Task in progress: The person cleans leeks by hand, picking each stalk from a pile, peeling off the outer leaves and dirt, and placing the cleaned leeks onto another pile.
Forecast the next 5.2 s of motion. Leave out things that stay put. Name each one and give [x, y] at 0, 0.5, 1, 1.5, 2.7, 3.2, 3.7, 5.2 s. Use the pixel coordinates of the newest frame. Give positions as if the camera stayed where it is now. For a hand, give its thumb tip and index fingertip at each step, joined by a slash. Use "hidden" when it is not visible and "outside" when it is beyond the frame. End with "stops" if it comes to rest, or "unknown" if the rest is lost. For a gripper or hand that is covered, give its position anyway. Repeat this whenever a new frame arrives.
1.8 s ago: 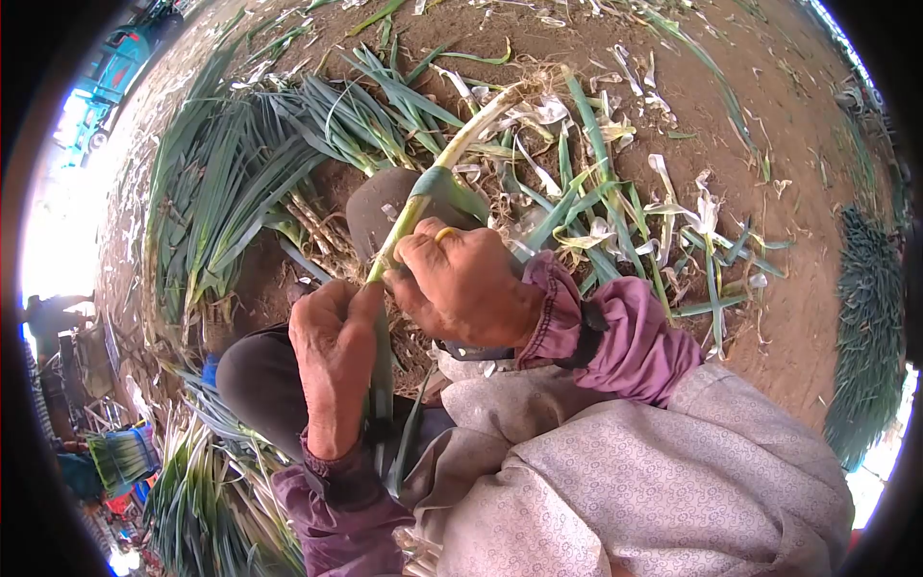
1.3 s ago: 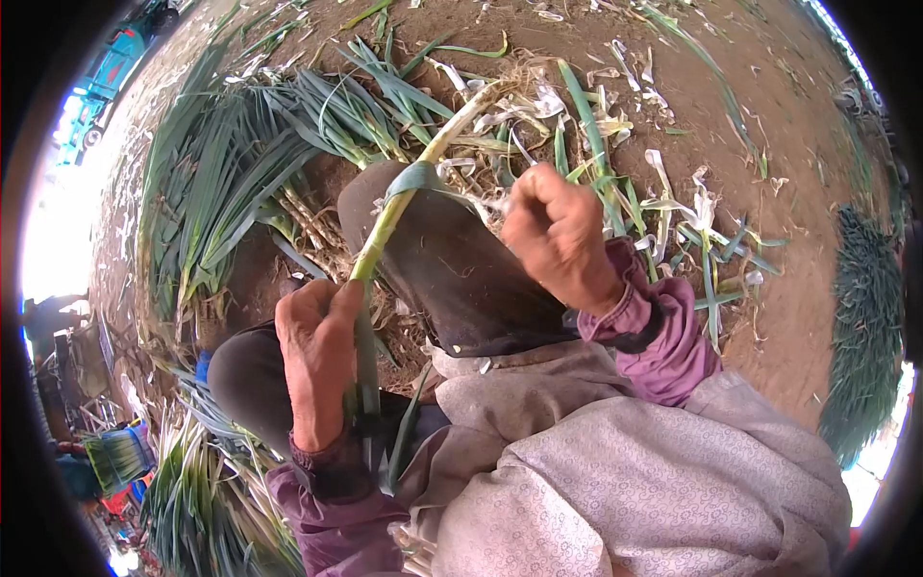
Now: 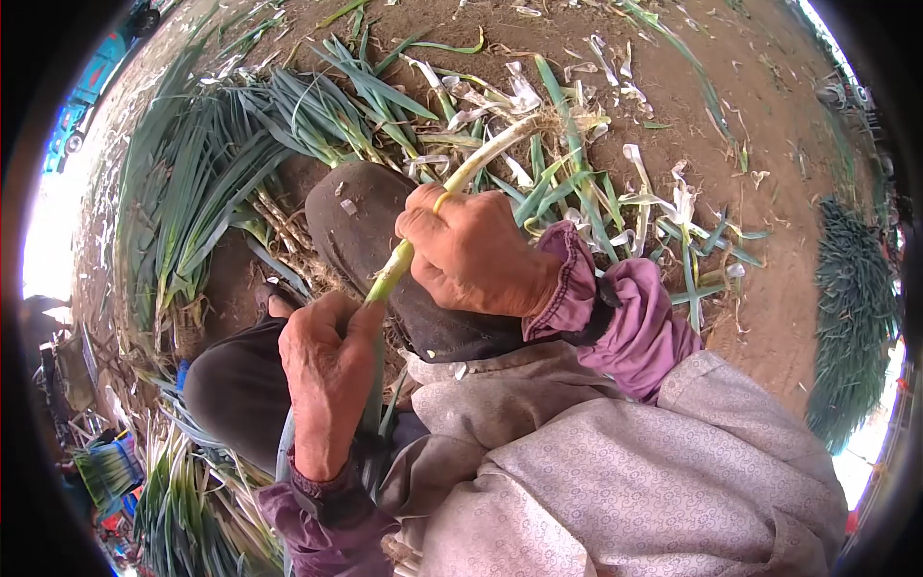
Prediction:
leek with a white stalk: [394, 268] [396, 288] [400, 302] [405, 303] [395, 325] [373, 334] [359, 371] [376, 348]
left hand: [369, 312]/[355, 337] [380, 318]/[353, 333] [393, 322]/[368, 336] [398, 326]/[376, 333] [359, 377]/[341, 370] [321, 390]/[308, 377] [330, 400]/[322, 387] [351, 386]/[335, 364]
right hand: [417, 253]/[409, 227] [416, 265]/[418, 250] [423, 293]/[421, 275] [433, 300]/[434, 283] [591, 117]/[585, 138] [574, 144]/[584, 114] [387, 356]/[379, 335] [357, 272]/[370, 270]

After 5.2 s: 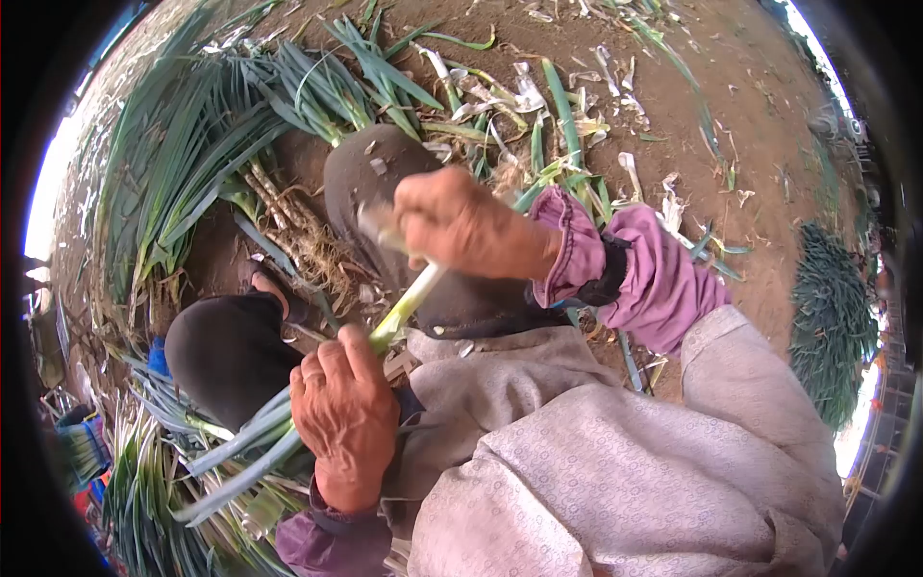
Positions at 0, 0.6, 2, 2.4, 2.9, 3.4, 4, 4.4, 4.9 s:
leek with a white stalk: [397, 317] [480, 318] outside hidden hidden hidden hidden hidden hidden
leek with a straight stalk: [399, 115] [399, 115] [399, 115] [399, 115] [399, 115] [401, 116] [497, 115] [621, 196] [659, 229]
left hand: [360, 360]/[345, 335] [389, 429]/[357, 402] outside outside [200, 324]/[182, 326] [194, 316]/[180, 313] [206, 310]/[199, 302] [462, 223]/[478, 163] [588, 229]/[613, 206]
right hand: [391, 231]/[400, 232] [616, 57]/[610, 63] [320, 128]/[323, 145] [506, 108]/[497, 114] [508, 187]/[506, 197] [432, 193]/[443, 196] [610, 192]/[579, 216] [771, 305]/[711, 326] [845, 312]/[827, 301]

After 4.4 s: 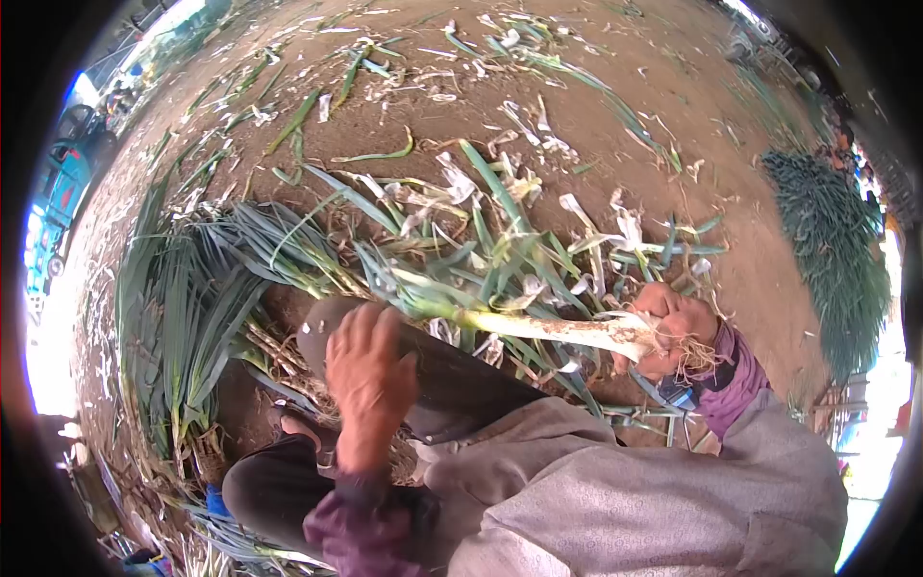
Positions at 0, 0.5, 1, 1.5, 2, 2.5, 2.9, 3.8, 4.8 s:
leek with a straight stalk: [476, 319] [556, 302] [469, 267] [255, 341] [322, 392] [284, 458] [339, 497] [374, 487] [370, 479]
left hand: [405, 356]/[395, 312] [504, 322]/[517, 294] [431, 292]/[435, 247] [246, 381]/[229, 368] [305, 442]/[279, 429] [292, 493]/[274, 487] [327, 500]/[311, 492] [378, 488]/[356, 480] [354, 519]/[338, 520]
right hand: [673, 327]/[627, 366] [771, 284]/[734, 294] [523, 292]/[490, 304] [628, 272]/[631, 255] [386, 293]/[367, 306] [620, 164]/[616, 164] [393, 456]/[380, 379] [378, 443]/[388, 429] [473, 252]/[486, 250]

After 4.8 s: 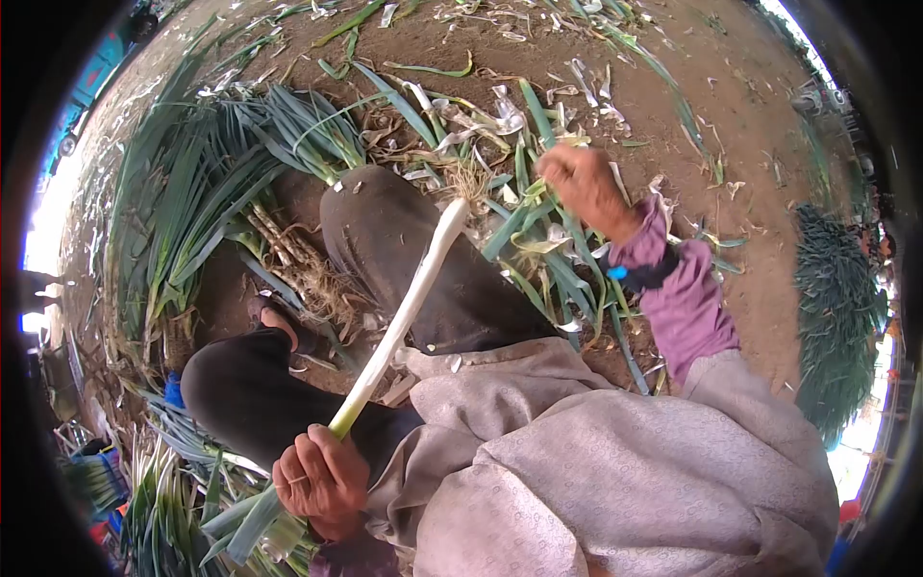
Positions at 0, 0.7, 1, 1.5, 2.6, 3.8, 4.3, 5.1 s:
leek with a straight stalk: [368, 378] [368, 379] [364, 375] [336, 404] outside hidden hidden hidden
thin curved leek: hidden hidden hidden hidden hidden [357, 161] [356, 146] [548, 136]
thick leafy leek: hidden hidden hidden hidden hidden [340, 147] [340, 147] [491, 109]
left hand: [329, 428]/[311, 425] [365, 451]/[362, 453] [363, 461]/[363, 450] [344, 486]/[369, 489] outside [198, 354]/[182, 356] [199, 339]/[181, 341] [223, 349]/[194, 337]
right hand: [536, 165]/[546, 170] [392, 257]/[381, 274] [388, 235]/[387, 263] [434, 123]/[435, 154] [370, 144]/[370, 159] [391, 221]/[409, 206] [391, 177]/[402, 186] [661, 157]/[676, 160]

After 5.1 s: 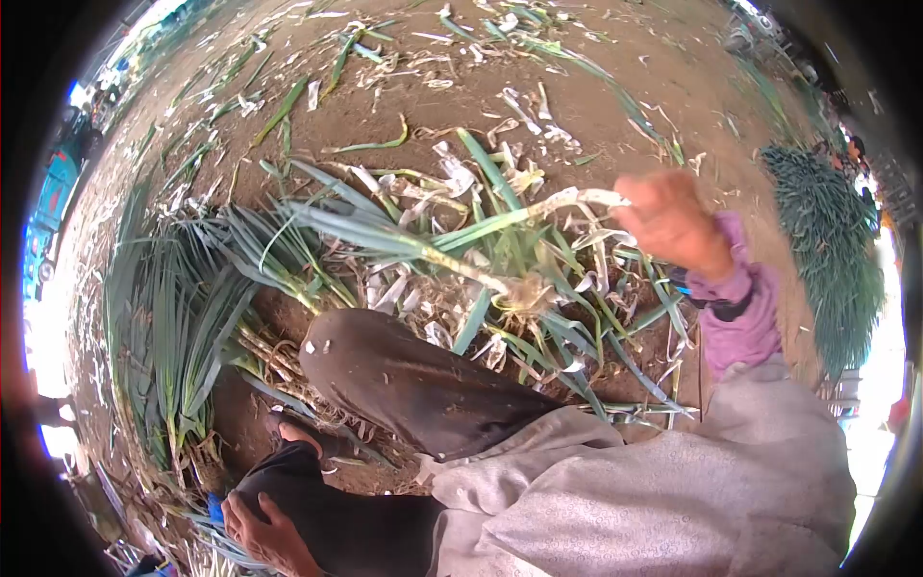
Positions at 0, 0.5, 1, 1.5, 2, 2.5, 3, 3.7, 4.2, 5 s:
thin curved leek: [493, 225] [739, 178] [535, 158] [436, 337] [430, 359] [425, 392] [399, 414] [385, 445] [397, 493] [394, 493]
thick leafy leek: [421, 250] [422, 286] stops
left hand: [261, 499]/[231, 494] [509, 311]/[462, 226] [377, 273]/[353, 235] [422, 431]/[436, 440] [448, 431]/[440, 415] [436, 452]/[439, 449] [410, 474]/[418, 473] [388, 527]/[395, 527] [396, 534]/[414, 538] [392, 529]/[384, 528]

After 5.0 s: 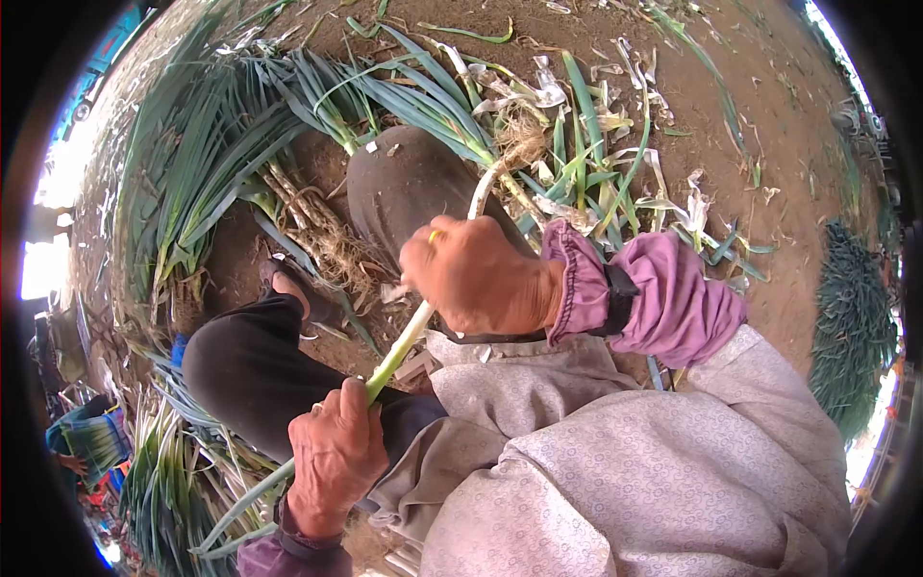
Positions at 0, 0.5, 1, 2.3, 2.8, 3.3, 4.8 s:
thin curved leek: [392, 361] [407, 337] [414, 332] hidden hidden hidden hidden
thick leafy leek: [479, 151] [479, 151] [479, 151] hidden hidden hidden [447, 282]
left hand: [368, 409]/[361, 403] [360, 430]/[355, 425] [363, 433]/[356, 414] unknown
right hand: [421, 275]/[435, 269] [668, 49]/[660, 54] [490, 161]/[530, 160] unknown

